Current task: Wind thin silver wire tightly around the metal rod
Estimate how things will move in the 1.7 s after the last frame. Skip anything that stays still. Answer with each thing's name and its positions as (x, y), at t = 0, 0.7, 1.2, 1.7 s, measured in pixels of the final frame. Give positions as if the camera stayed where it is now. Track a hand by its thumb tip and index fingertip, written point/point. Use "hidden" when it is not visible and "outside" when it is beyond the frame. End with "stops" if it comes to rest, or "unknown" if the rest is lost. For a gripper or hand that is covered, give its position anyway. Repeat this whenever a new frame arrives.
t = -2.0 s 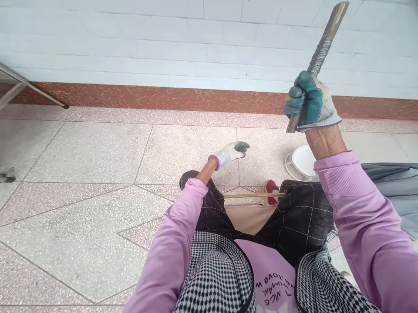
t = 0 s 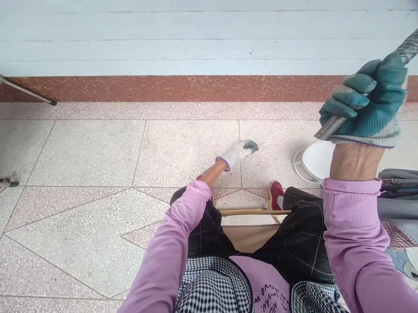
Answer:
wire-wrapped metal rod: (385, 73) (333, 117) (354, 102) (323, 102)
left hand: (253, 151)/(258, 149) (232, 125)/(233, 124) (223, 130)/(224, 127) (233, 134)/(235, 131)
right hand: (396, 66)/(382, 71) (325, 113)/(327, 124) (337, 104)/(343, 113) (289, 126)/(291, 127)

